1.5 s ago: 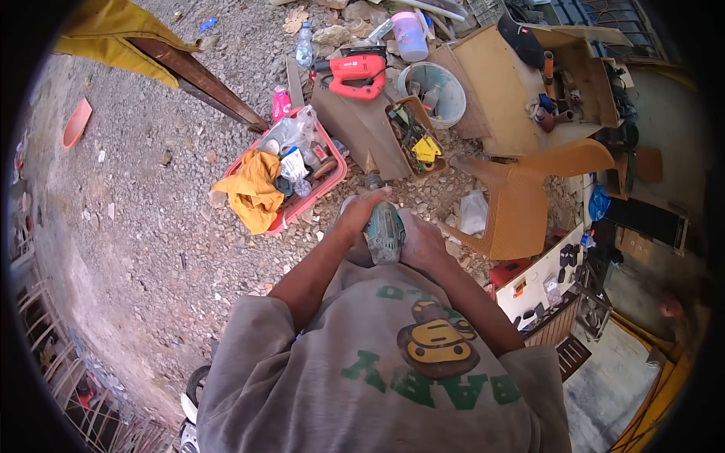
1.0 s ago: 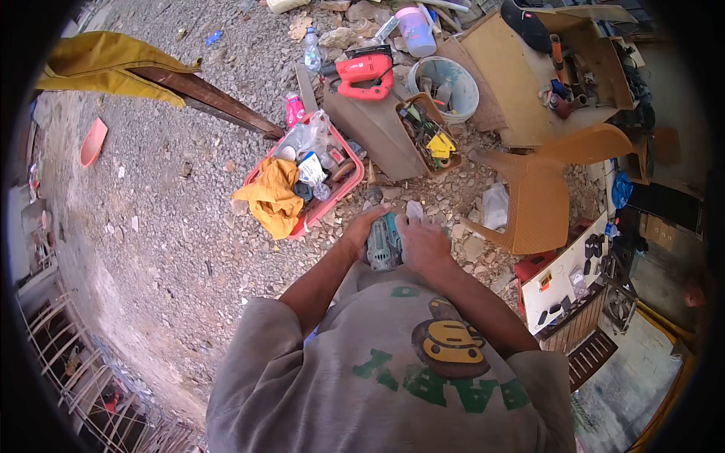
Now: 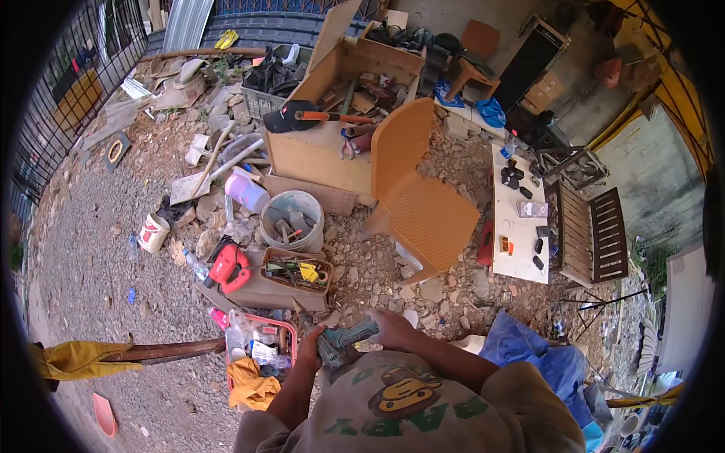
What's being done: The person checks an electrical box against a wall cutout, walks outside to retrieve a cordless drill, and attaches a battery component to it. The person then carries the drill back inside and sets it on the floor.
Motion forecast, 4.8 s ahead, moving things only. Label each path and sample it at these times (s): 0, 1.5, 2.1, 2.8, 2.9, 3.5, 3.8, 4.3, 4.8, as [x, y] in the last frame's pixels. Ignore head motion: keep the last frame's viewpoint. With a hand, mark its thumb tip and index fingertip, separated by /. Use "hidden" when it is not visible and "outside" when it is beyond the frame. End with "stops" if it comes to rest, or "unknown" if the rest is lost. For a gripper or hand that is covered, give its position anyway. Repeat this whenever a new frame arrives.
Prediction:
green cordless drill with step bit: [339, 342] [500, 241] [503, 201] [480, 142] [482, 132] [482, 102] [466, 77] [457, 57] [449, 39]
left hand: [321, 324]/[330, 326] [492, 231]/[495, 237] [490, 194]/[491, 197] [470, 138]/[473, 140] [472, 127]/[475, 129] [474, 96]/[477, 99] [460, 71]/[462, 75] [452, 51]/[447, 54] [445, 36]/[439, 38]
right hand: [372, 339]/[370, 311] [525, 241]/[524, 240] [530, 193]/[529, 196] [502, 135]/[503, 138] [505, 132]/[507, 135] [511, 131]/[511, 133] [499, 120]/[500, 121] [471, 80]/[469, 84] [457, 63]/[458, 67]

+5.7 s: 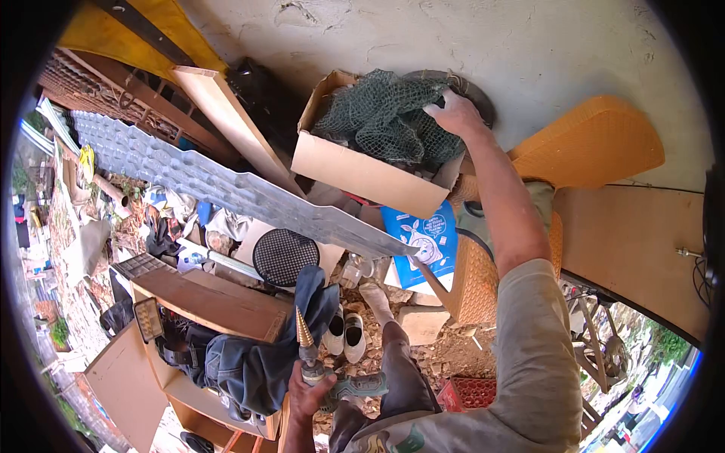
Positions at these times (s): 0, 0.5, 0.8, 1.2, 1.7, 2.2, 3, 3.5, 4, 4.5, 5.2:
green cordless drill with step bit: [333, 385] [345, 362] [336, 352] [335, 347] [338, 337] [346, 333] [340, 334] [338, 324] [343, 346] [315, 427] outside
black drill battery with tape band: hidden hidden hidden [451, 147] [451, 147] [451, 147] [448, 148] [442, 173] [431, 218] [404, 304] outside
dark green fishing net: [391, 116] [402, 132] [401, 140] [366, 115] [386, 134] [360, 117] [392, 139] stops
left hand: [335, 378]/[318, 366] [349, 355]/[335, 344] [340, 345]/[326, 335] [342, 340]/[327, 331] [344, 327]/[331, 319] [354, 326]/[341, 318] [348, 325]/[334, 318] [343, 319]/[332, 313] [343, 335]/[329, 323] [314, 427]/[300, 401] outside
right hand: [427, 116]/[443, 102] [440, 159]/[448, 153] [453, 156]/[461, 157] [386, 110]/[387, 113] [442, 157]/[446, 154] [376, 133]/[377, 132] [438, 155]/[433, 156] [446, 148]/[446, 151] [451, 155]/[458, 157] [440, 243]/[412, 236] outside

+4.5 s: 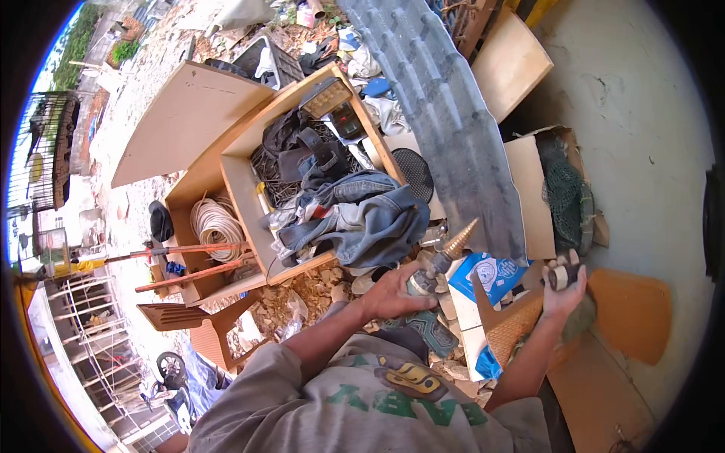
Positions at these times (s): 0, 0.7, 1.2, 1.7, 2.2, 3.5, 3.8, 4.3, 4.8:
green cordless drill with step bit: [421, 306] [243, 329] [248, 336] [243, 340] [239, 339] [240, 330] [240, 332] [241, 336] [237, 341]
black drill battery with tape band: [560, 275] [241, 374] [200, 385] [189, 388] [177, 390] [182, 370] [174, 379] [181, 382] [187, 383]
left hand: [433, 304]/[428, 277] [226, 317]/[236, 313] [227, 326]/[238, 321] [221, 331]/[230, 325] [216, 332]/[224, 320] [217, 323]/[226, 313] [218, 324]/[225, 313] [219, 327]/[226, 315] [216, 334]/[220, 319]
right hand: [584, 267]/[571, 253] [283, 338]/[282, 335] [241, 364]/[247, 337] [235, 367]/[232, 343] [241, 371]/[209, 367] [228, 356]/[225, 324] [231, 368]/[209, 344] [237, 373]/[218, 348] [241, 374]/[228, 345]

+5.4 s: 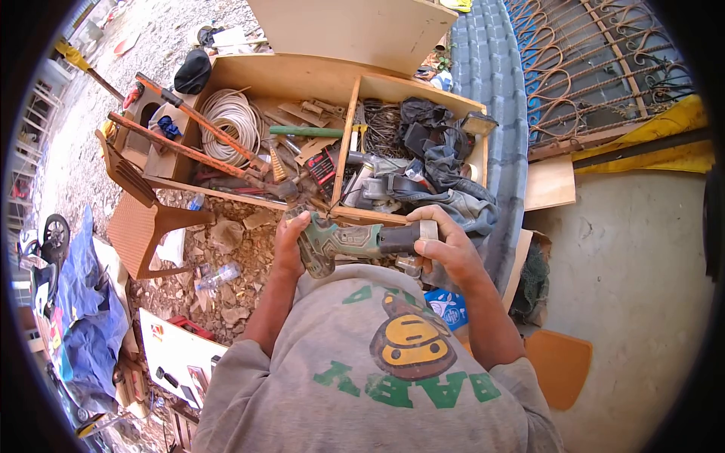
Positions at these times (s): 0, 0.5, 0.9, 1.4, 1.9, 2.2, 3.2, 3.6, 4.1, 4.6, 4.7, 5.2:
black drill battery with tape band: [407, 237] [403, 227] [408, 230] [409, 238] [417, 241] [414, 244] [422, 242] [412, 231] [423, 211] [415, 233] [413, 238] [409, 247]
left hand: [303, 213]/[314, 209] [304, 215]/[319, 216] [308, 215]/[317, 210] [304, 218]/[307, 205] [302, 217]/[307, 201] [294, 217]/[297, 195] [293, 211]/[292, 182] [297, 198]/[295, 183] [291, 197]/[302, 197] [291, 205]/[299, 199] [295, 208]/[298, 196] [299, 229]/[290, 202]
right hand: [422, 244]/[413, 219] [419, 237]/[415, 213] [431, 217]/[423, 231] [422, 234]/[419, 232] [424, 264]/[427, 227] [419, 268]/[424, 227] [426, 268]/[435, 227] [425, 242]/[421, 222] [448, 212]/[419, 220] [442, 217]/[414, 243] [440, 218]/[415, 247] [429, 226]/[417, 258]

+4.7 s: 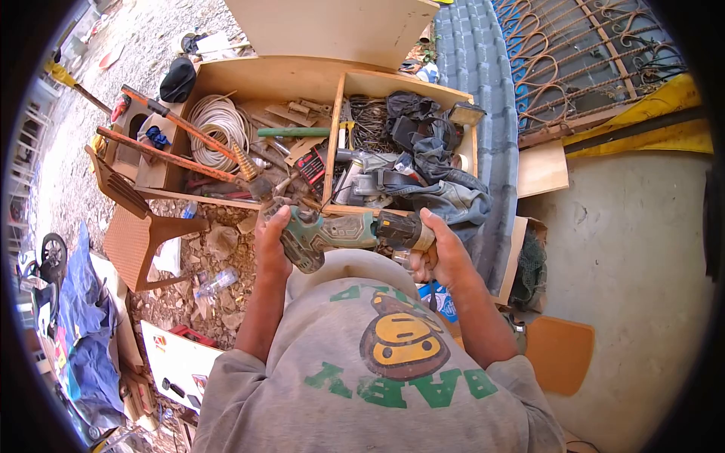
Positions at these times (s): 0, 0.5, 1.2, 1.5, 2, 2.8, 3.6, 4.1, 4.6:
green cordless drill with step bit: [313, 234] [309, 241] [309, 244] [317, 248] [323, 240] [334, 231] [331, 243] [330, 242] [339, 232]
black drill battery with tape band: [404, 232] [401, 241] [399, 246] [396, 250] [404, 246] hidden [418, 239] [416, 238] [413, 230]
left hand: [285, 210]/[287, 198] [289, 231]/[278, 204] [308, 246]/[287, 215] [310, 244]/[293, 215] [304, 217]/[295, 198] [329, 198]/[319, 190] [334, 210]/[324, 205] [333, 208]/[324, 206] [328, 196]/[321, 191]
right hand: [430, 211]/[407, 241] [420, 220]/[410, 253] [412, 224]/[404, 256] [402, 230]/[391, 259] [408, 208]/[375, 217] [373, 249]/[373, 203] [363, 256]/[350, 219] [360, 252]/[350, 223] [425, 185]/[406, 175]

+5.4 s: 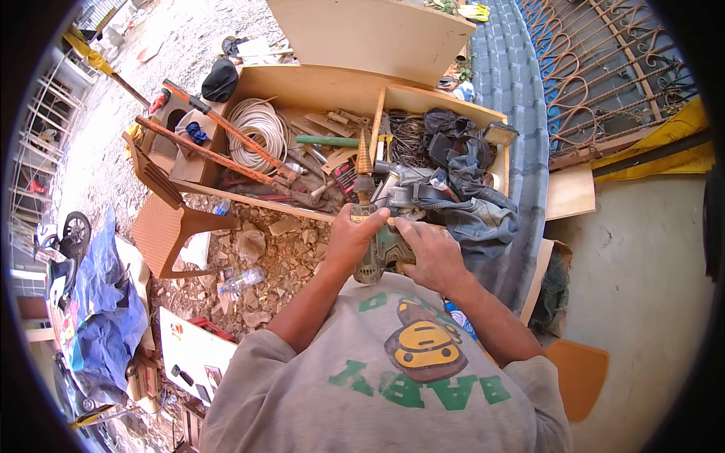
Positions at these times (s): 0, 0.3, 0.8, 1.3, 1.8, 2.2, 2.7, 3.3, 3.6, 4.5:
green cordless drill with step bit: [373, 243] [371, 258] [372, 259] [364, 253] [369, 269] [400, 268] [454, 272] [509, 288] [514, 287] [494, 263]
black drill battery with tape band: [447, 257] [448, 263] [435, 270] [431, 263] [436, 276] [465, 277] [502, 291] [545, 317] [549, 320] [534, 294]
left hand: [384, 213]/[371, 209] [383, 227]/[372, 224] [374, 230]/[366, 224] [366, 223]/[358, 214] [368, 239]/[357, 225] [400, 256]/[388, 242] [448, 259]/[434, 251] [513, 272]/[497, 264] [519, 272]/[505, 264] [501, 244]/[488, 238]
right hand: [404, 264]/[403, 224] [402, 272]/[394, 244] [423, 290]/[427, 251] [421, 267]/[417, 259] [425, 283]/[427, 273] [453, 283]/[452, 272] [496, 297]/[491, 287] [537, 321]/[532, 311] [545, 320]/[537, 313] [532, 291]/[528, 292]

